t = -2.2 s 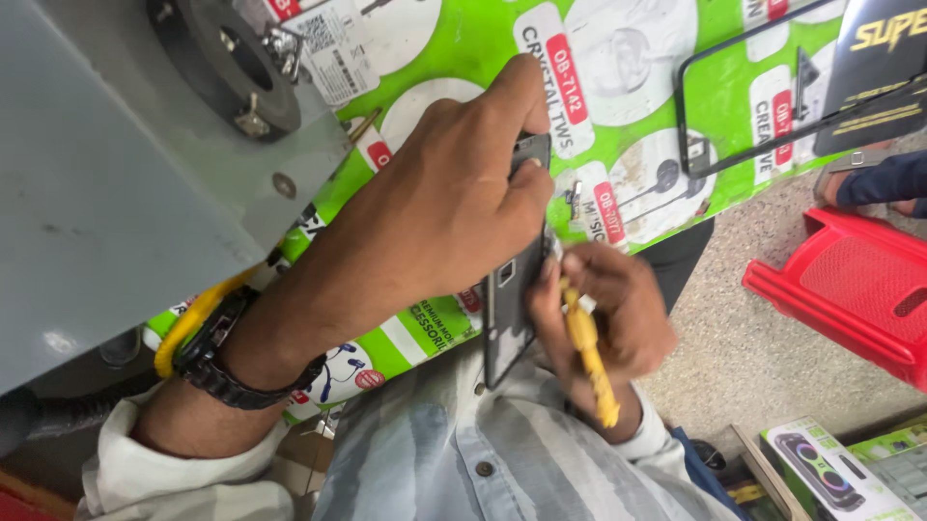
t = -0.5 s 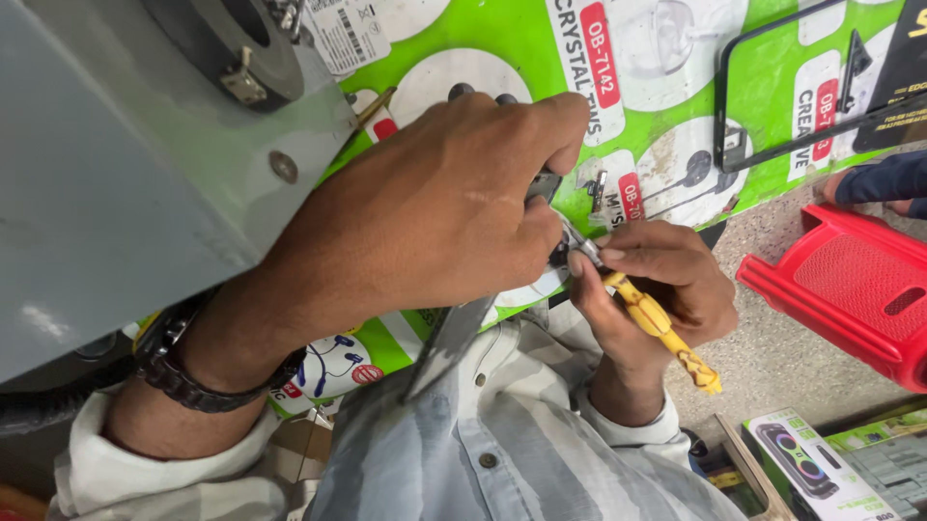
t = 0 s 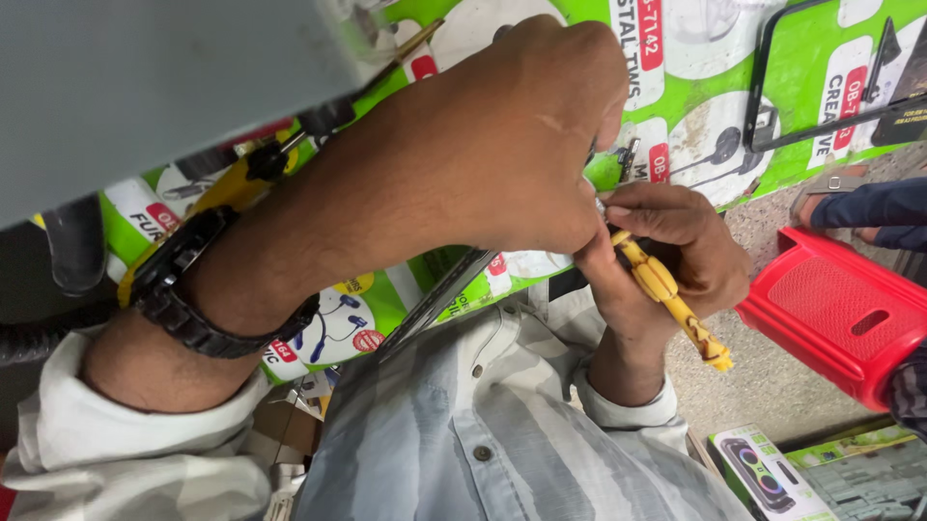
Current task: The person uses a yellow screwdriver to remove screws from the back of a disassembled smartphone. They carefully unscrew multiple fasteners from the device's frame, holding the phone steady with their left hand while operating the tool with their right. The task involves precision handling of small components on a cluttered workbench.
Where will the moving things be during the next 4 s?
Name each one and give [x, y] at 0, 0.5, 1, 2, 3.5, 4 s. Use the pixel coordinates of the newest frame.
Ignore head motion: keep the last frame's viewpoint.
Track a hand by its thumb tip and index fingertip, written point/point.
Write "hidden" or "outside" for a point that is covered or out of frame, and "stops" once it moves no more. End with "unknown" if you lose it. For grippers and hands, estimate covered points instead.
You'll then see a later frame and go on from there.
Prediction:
yellow screwdriver: [659, 284] [635, 291] [610, 300] [585, 308] [526, 344] [514, 357]
left hand: [575, 196]/[575, 133] [572, 203]/[516, 146] [560, 186]/[526, 154] [564, 197]/[564, 133] [596, 147]/[602, 116] [577, 140]/[579, 120]
right hand: [585, 218]/[624, 217] [552, 235]/[585, 227] [549, 218]/[578, 220] [531, 227]/[554, 239] [452, 290]/[477, 298] [459, 287]/[477, 295]

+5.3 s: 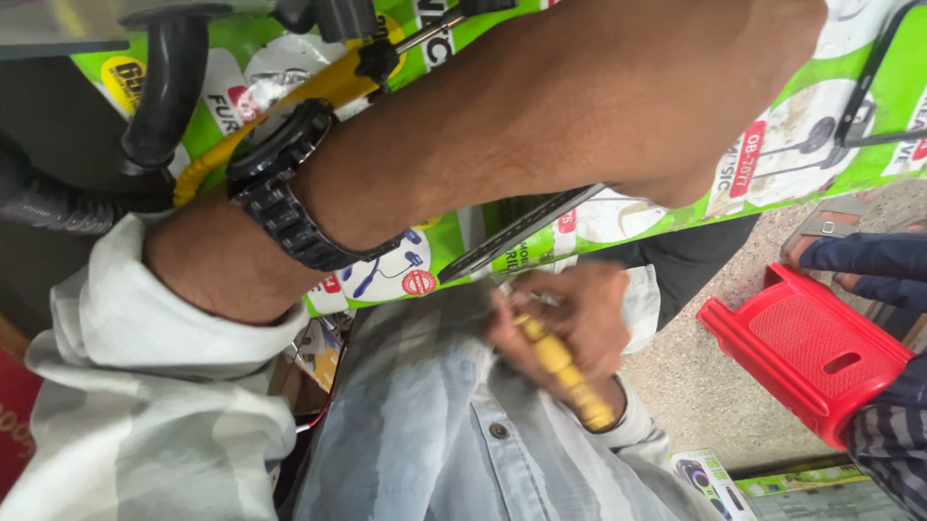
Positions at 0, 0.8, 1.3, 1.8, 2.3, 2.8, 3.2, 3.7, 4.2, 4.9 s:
black smartphone frame: [547, 214] [553, 217] [547, 224] [562, 216] [578, 206] outside outside hidden hidden hidden
yellow screwdriver: [555, 359] [609, 332] [674, 314] [718, 284] [719, 307] outside outside outside outside outside
left hand: [658, 112]/[686, 85] [684, 147]/[716, 88] [662, 184]/[676, 114] [665, 174]/[697, 137] [675, 164]/[697, 119] unknown
right hand: [518, 280]/[538, 287] [575, 242]/[602, 258] [639, 206]/[682, 202] [665, 209]/[703, 224] [669, 215]/[710, 229] unknown

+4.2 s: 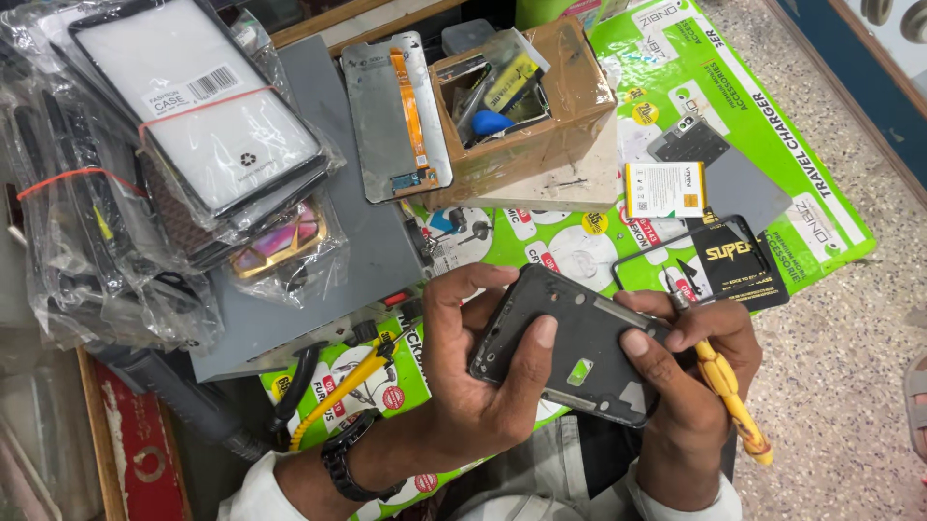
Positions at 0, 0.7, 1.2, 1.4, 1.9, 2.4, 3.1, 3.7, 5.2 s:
black smartphone frame: [577, 346] [548, 315] [530, 325] [546, 357] [551, 368] [554, 359] [548, 344] [548, 339] [538, 327]
yellow screwdriver: [720, 378] [679, 363] [682, 371] [693, 388] [634, 408] [621, 405] [601, 404] [616, 411] [590, 385]
left hand: [543, 327]/[504, 270] [556, 316]/[518, 222] [524, 292]/[532, 226] [546, 312]/[577, 260] [560, 321]/[600, 276] [561, 326]/[603, 276] [564, 314]/[599, 284] [578, 317]/[606, 304] [567, 304]/[583, 285]
right hand: [631, 341]/[679, 333] [610, 319]/[648, 317] [629, 313]/[657, 320] [708, 387]/[693, 349] [593, 362]/[617, 346] [578, 361]/[601, 345] [565, 354]/[594, 342] [580, 357]/[612, 347] [563, 326]/[590, 321]

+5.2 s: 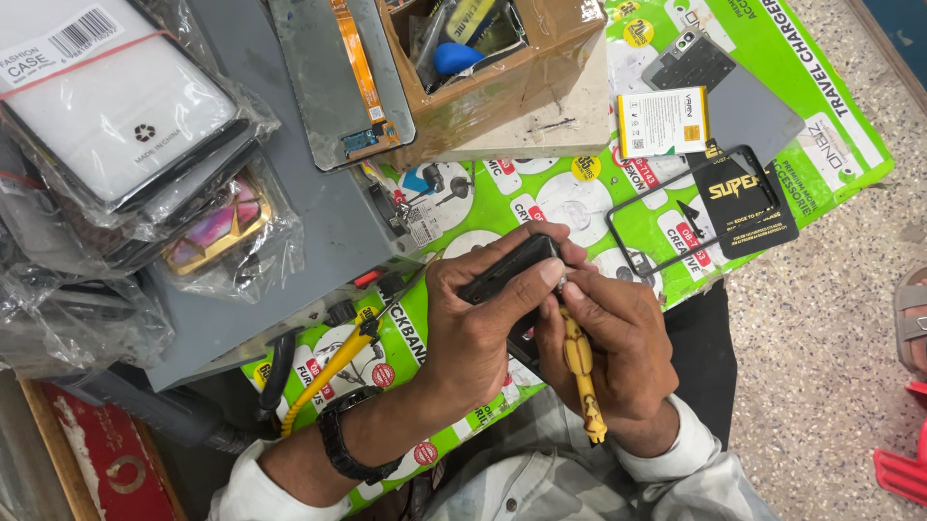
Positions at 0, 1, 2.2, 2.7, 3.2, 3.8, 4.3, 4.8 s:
black smartphone frame: [519, 297] [531, 307] [538, 307] [542, 305] [534, 303] [534, 302] [525, 300] [514, 295]
yellow screwdriver: [579, 356] [632, 372] [629, 362] [650, 370] [646, 354] [633, 349] [618, 346] [603, 355]
left hand: [549, 268]/[566, 244] [537, 263]/[558, 228] [550, 271]/[575, 241] [555, 269]/[579, 243] [540, 263]/[554, 223] [545, 267]/[557, 228] [544, 264]/[559, 228] [539, 271]/[557, 241]
right hand: [547, 291]/[576, 286] [578, 301]/[615, 301] [573, 292]/[614, 291] [596, 299]/[636, 306] [586, 291]/[624, 291] [574, 288]/[607, 290] [562, 282]/[594, 282] [554, 291]/[589, 294]

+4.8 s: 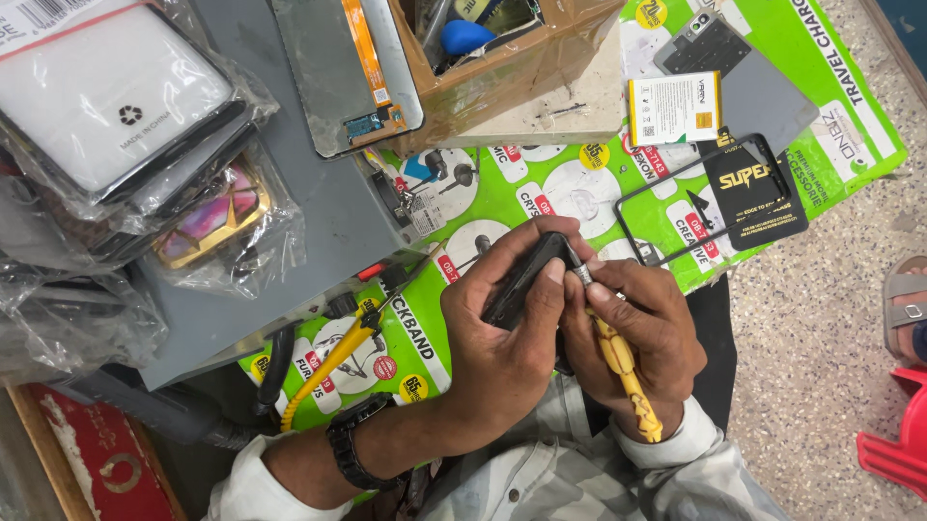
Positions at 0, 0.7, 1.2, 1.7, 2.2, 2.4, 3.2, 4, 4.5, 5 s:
black smartphone frame: [527, 292] [533, 298] [551, 312] [551, 314] [545, 312] [545, 309] [534, 301] [547, 300] [547, 326] [541, 380]
yellow screwdriver: [618, 355] [644, 355] [665, 362] [652, 365] [648, 360] [645, 355] [618, 372] [666, 354] [701, 368] [688, 344]
left hand: [555, 267]/[574, 235] [563, 272]/[582, 239] [556, 275]/[580, 242] [556, 279]/[587, 249] [550, 277]/[583, 245] [558, 275]/[581, 245] [576, 275]/[593, 251] [559, 261]/[568, 209] [464, 209]/[547, 203] [464, 203]/[589, 249]
right hand: [566, 287]/[605, 291] [585, 283]/[623, 286] [607, 301]/[646, 294] [587, 312]/[625, 302] [584, 307]/[620, 299] [577, 302]/[615, 296] [577, 309]/[615, 311] [589, 305]/[639, 290] [621, 342]/[665, 318] [611, 311]/[653, 301]

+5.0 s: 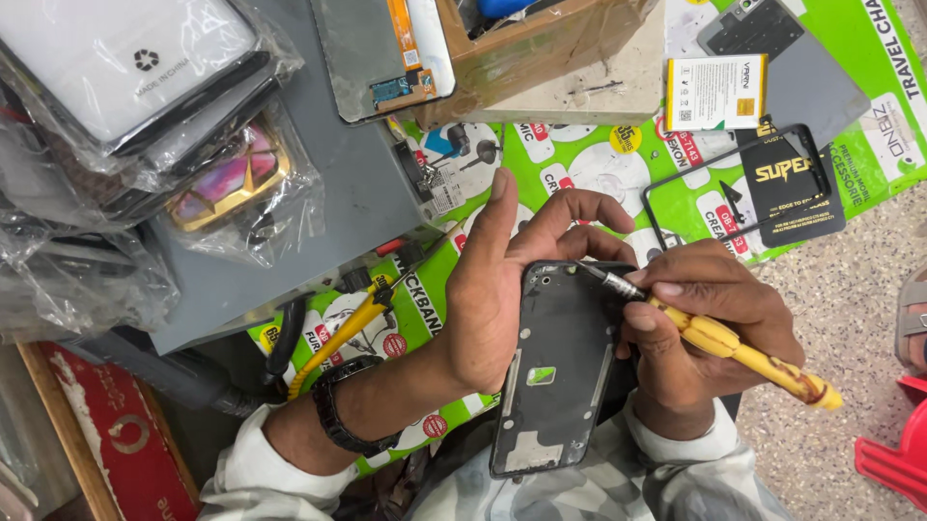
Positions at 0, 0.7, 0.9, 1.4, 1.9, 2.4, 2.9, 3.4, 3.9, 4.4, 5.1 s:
black smartphone frame: [558, 368] [559, 372] [561, 376] [551, 376] [504, 346] [654, 163] [515, 219] [527, 250] [530, 234] [531, 254] [514, 209]
yellow screwdriver: [717, 340] [722, 330] [703, 322] [699, 304] [631, 271] [832, 228] [762, 275] [665, 319] [633, 306] [625, 299] [643, 300]
left hand: [488, 175]/[617, 232] [506, 182]/[627, 237] [528, 184]/[639, 247] [532, 183]/[644, 246] [547, 174]/[620, 234] [536, 235]/[559, 126] [497, 202]/[435, 117] [538, 253]/[495, 209] [552, 254]/[514, 227] [516, 272]/[525, 247] [528, 218]/[492, 188]
right hand: [636, 299]/[681, 292] [642, 293]/[685, 288] [615, 293]/[652, 292] [624, 286]/[653, 278] [559, 290]/[592, 272] [775, 171]/[810, 197] [729, 211]/[692, 218] [632, 278]/[640, 269] [602, 275]/[611, 264] [597, 267]/[609, 258] [610, 267]/[618, 263]

